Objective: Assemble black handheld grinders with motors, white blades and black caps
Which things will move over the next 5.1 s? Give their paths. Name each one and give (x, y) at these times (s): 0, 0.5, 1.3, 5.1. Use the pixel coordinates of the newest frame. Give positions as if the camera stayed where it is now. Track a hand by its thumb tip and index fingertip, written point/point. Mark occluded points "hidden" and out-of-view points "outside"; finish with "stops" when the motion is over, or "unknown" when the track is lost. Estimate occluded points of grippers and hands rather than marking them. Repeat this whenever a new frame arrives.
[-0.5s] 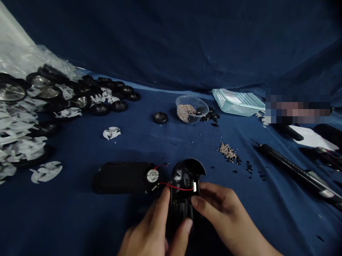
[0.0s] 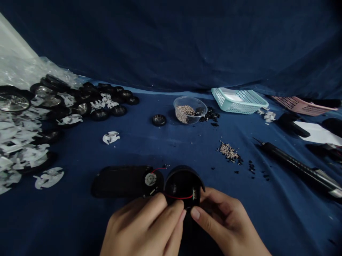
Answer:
open black grinder housing with red wire: (185, 199) (177, 191) (177, 198) (179, 197)
right hand: (191, 211)/(183, 195) (183, 209)/(179, 194) (184, 205)/(179, 188) (187, 199)/(180, 181)

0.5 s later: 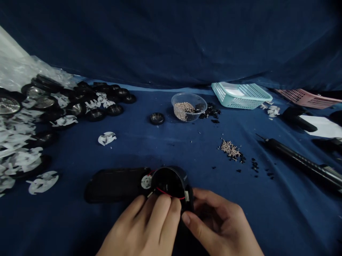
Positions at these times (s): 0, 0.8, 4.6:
open black grinder housing with red wire: (175, 195) (175, 203) (177, 202)
left hand: (162, 219)/(175, 198) (166, 203)/(179, 216) (168, 202)/(175, 202)
right hand: (181, 215)/(178, 197) (182, 211)/(177, 191) (184, 205)/(178, 183)

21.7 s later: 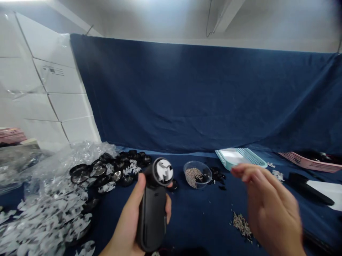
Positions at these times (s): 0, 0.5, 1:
closed black handheld grinder: (154, 206) (118, 218) (106, 222)
white plastic blade: (164, 171) (128, 186) (111, 195)
left hand: (148, 176)/(171, 187) (116, 191)/(135, 192) (96, 197)/(120, 190)

